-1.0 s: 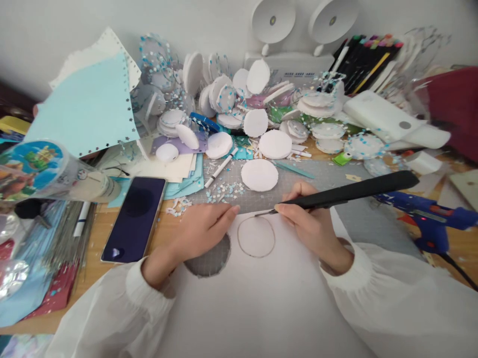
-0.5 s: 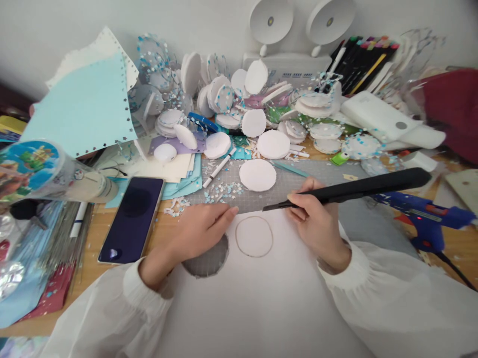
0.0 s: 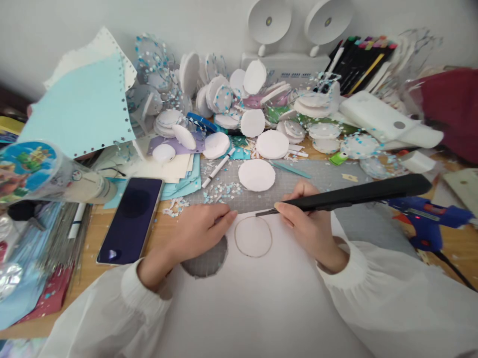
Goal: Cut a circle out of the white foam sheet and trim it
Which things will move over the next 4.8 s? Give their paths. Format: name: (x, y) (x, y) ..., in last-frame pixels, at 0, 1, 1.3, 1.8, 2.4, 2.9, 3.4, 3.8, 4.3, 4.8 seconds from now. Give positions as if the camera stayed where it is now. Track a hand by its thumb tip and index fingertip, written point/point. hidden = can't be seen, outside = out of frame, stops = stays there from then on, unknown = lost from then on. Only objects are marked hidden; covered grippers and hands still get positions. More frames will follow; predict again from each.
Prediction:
black utility knife: (349, 197) (355, 210) (360, 215) (353, 213) (382, 257) (366, 243) (358, 245) (389, 237) (388, 257) (375, 283)

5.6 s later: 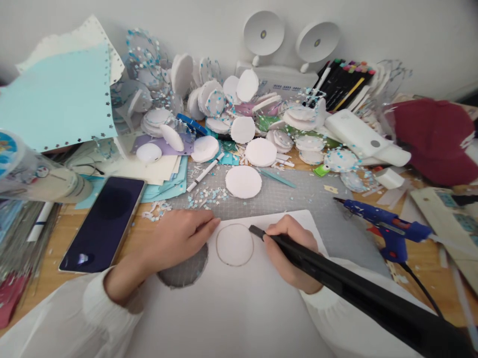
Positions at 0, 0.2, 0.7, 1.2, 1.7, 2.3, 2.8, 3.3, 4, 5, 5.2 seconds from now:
black utility knife: (354, 289) (357, 286) (349, 296) (350, 282) (348, 279) (355, 280) (360, 279) (346, 306) (351, 297) (355, 294) (354, 291)
right hand: (267, 240)/(273, 243) (271, 239)/(277, 242) (266, 243)/(273, 248) (264, 237)/(273, 244) (264, 239)/(274, 246) (266, 238)/(273, 249) (267, 239)/(276, 251) (264, 246)/(267, 254) (264, 247)/(274, 255) stops

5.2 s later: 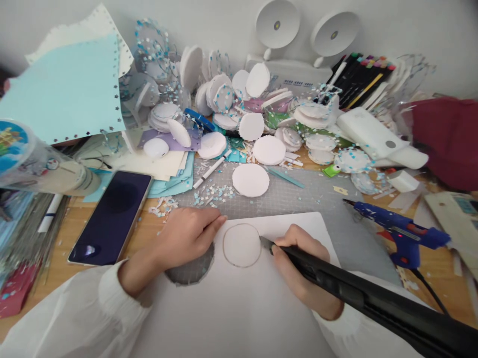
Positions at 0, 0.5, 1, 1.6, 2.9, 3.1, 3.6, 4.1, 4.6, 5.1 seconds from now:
black utility knife: (367, 296) (369, 295) (369, 243) (322, 216) (322, 215) (322, 215) (323, 215) (331, 210) (345, 215) (301, 211)
left hand: (224, 219)/(207, 233) (224, 220)/(207, 232) (223, 220)/(208, 233) (232, 234)/(213, 232) (233, 236)/(211, 232) (232, 236)/(211, 232) (232, 236)/(208, 233) (234, 238)/(208, 235) (231, 241)/(213, 234) (230, 246)/(220, 231)
right hand: (275, 248)/(284, 258) (275, 248)/(286, 260) (286, 216)/(288, 218) (270, 206)/(263, 218) (262, 213)/(279, 213) (262, 211)/(275, 214) (261, 213)/(274, 216) (268, 211)/(283, 217) (278, 207)/(293, 214) (259, 218)/(257, 208)

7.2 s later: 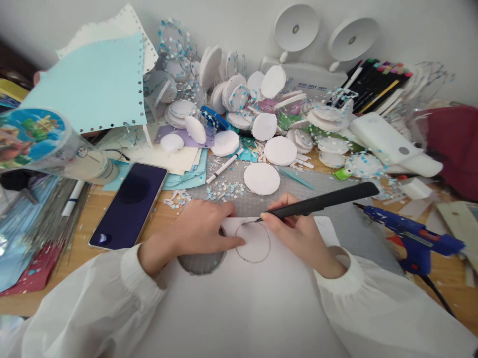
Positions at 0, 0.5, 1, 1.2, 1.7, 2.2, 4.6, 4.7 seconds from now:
black utility knife: (315, 204) (315, 204) (315, 204) (316, 207) (336, 203) (353, 209) hidden hidden
left hand: (242, 240)/(229, 222) (242, 240)/(229, 223) (242, 239)/(230, 222) (241, 240)/(230, 222) (241, 240)/(229, 222) (238, 225)/(231, 223) (230, 202)/(212, 222) (230, 202)/(212, 222)
right hand: (262, 213)/(275, 213) (263, 214)/(274, 213) (263, 215)/(274, 215) (262, 215)/(275, 216) (282, 201)/(296, 211) (303, 194)/(295, 182) unknown

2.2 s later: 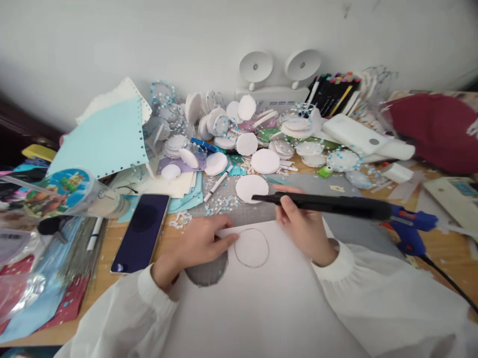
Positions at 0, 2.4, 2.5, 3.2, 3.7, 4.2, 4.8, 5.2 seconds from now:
black utility knife: (323, 204) hidden hidden (306, 293) (299, 293) (297, 295) (291, 297) (290, 296)
left hand: (236, 234)/(231, 234) (226, 215)/(213, 235) stops

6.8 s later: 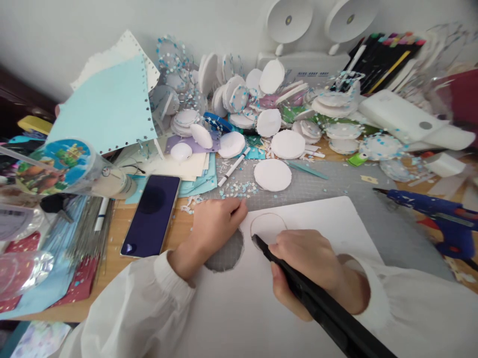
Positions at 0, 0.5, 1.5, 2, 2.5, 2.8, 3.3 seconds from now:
black utility knife: (323, 307) (352, 301) (351, 303) (359, 297) (367, 292) (368, 287) (384, 242)
right hand: (278, 263)/(279, 274) (284, 260)/(280, 261) (276, 258)/(286, 269) (281, 264)/(286, 266) (280, 261)/(285, 264) (284, 263)/(296, 267) (299, 237)/(301, 241)

